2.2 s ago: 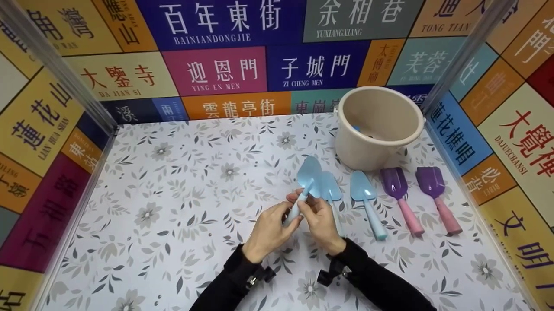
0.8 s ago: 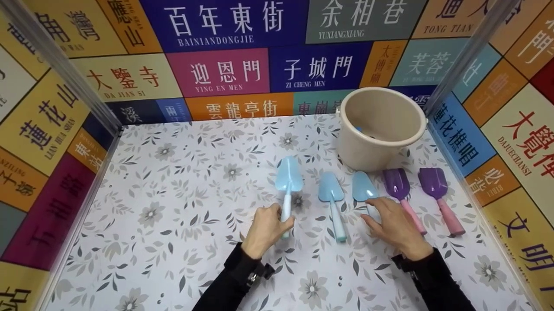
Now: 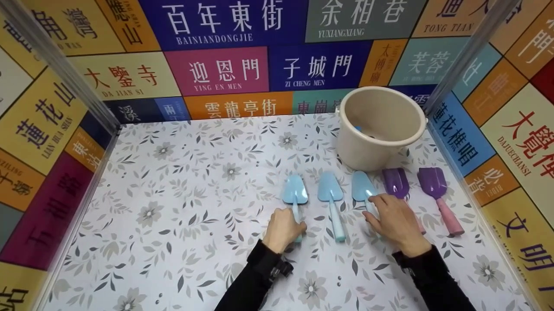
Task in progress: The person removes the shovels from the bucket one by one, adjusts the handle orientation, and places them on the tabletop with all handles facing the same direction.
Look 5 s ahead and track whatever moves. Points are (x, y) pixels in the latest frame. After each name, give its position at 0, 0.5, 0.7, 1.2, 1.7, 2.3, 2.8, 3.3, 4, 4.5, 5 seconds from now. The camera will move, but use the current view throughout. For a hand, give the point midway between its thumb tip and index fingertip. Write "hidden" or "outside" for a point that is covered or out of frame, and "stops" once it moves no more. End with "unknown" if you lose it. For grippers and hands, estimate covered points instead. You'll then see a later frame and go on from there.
left hand: (303, 221) (309, 223) (309, 222) (282, 213) (238, 214) (230, 211) stops
right hand: (372, 202) (373, 203) (373, 203) (374, 203) (378, 202) (400, 172) (395, 122) (376, 132) (368, 136) (369, 136) (374, 128)

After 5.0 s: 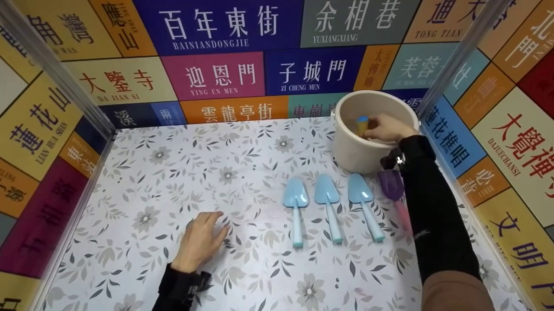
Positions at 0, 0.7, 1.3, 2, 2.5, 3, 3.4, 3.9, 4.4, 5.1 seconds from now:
green shovel with yellow handle: (363, 129) (369, 130) (381, 124) (395, 118) (394, 119) (367, 139) (329, 170) (299, 196) (295, 199) (278, 201)
left hand: (231, 216) (232, 215) (235, 215) (240, 219) (244, 217) (254, 209) (272, 201) (297, 198) (300, 200) (286, 201)
right hand: (368, 131) (375, 119) (392, 107) (415, 99) (412, 102) (380, 123) (337, 156) (304, 187) (297, 195) (325, 180)

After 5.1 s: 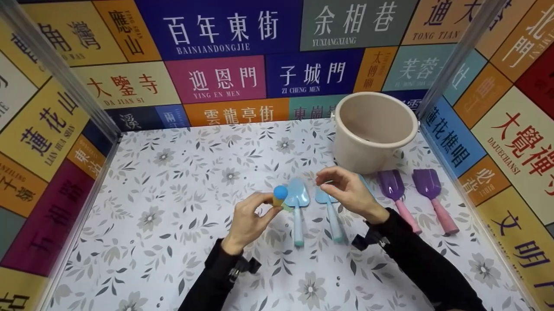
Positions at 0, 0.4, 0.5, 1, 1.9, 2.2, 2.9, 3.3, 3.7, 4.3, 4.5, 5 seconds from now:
green shovel with yellow handle: (278, 199) (278, 202) (281, 204) (293, 210) (298, 203) (309, 193) (293, 193) (289, 197) (288, 201) (290, 204) (290, 204) (273, 197)
left hand: (286, 200) (286, 200) (289, 202) (300, 211) (296, 205) (282, 195) (288, 195) (291, 200) (292, 204) (293, 208) (292, 209) (277, 203)
right hand: (324, 179) (321, 182) (317, 181) (298, 179) (308, 169) (327, 163) (324, 171) (320, 175) (317, 178) (316, 180) (316, 180) (342, 184)

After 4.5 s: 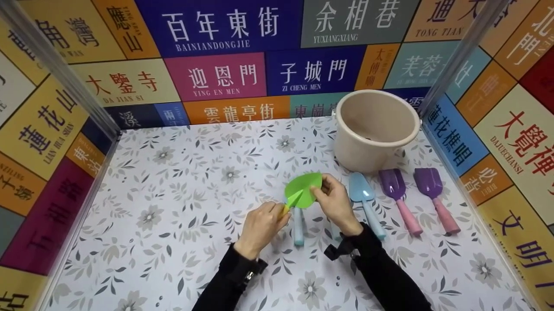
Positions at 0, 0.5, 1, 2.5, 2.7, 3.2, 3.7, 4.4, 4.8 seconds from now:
green shovel with yellow handle: (290, 203) (273, 196) (261, 203) (263, 210) stops
left hand: (292, 209) (277, 202) (268, 208) (270, 214) (262, 210) (240, 213) (220, 218) stops
right hand: (316, 179) (343, 183) (364, 198) (364, 203) (365, 203) (367, 202) (374, 195) (380, 115) (360, 123)

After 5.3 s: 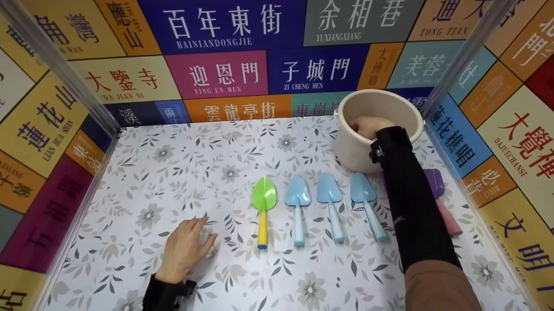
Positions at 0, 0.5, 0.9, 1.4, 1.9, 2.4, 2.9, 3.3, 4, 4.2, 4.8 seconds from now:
purple shovel with pink handle: hidden hidden hidden (371, 128) (378, 127) (387, 119) (381, 110) (340, 139) (283, 190) (279, 193) (278, 193)
left hand: (217, 221) (218, 222) (218, 222) (218, 223) (218, 224) (221, 222) (228, 210) (244, 197) (282, 188) stops
right hand: (354, 135) (354, 137) (354, 132) (374, 119) (392, 111) (405, 103) (402, 96) (358, 124) (293, 176) (288, 182) (286, 184)

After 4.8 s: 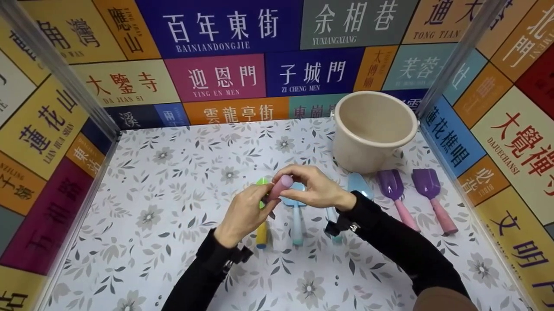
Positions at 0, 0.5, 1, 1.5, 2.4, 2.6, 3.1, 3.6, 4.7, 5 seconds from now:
purple shovel with pink handle: (276, 192) (255, 192) (253, 192) (257, 194) (264, 199) (272, 196) (294, 193) (287, 201) (278, 208) (277, 209)
left hand: (281, 191) (263, 188) (261, 191) (263, 193) (269, 195) (269, 196) (263, 201) (283, 206) (280, 209) (279, 210)
right hand: (283, 183) (303, 181) (299, 188) (283, 185) (282, 185) (293, 180) (324, 174) (318, 181) (303, 188) (305, 188)

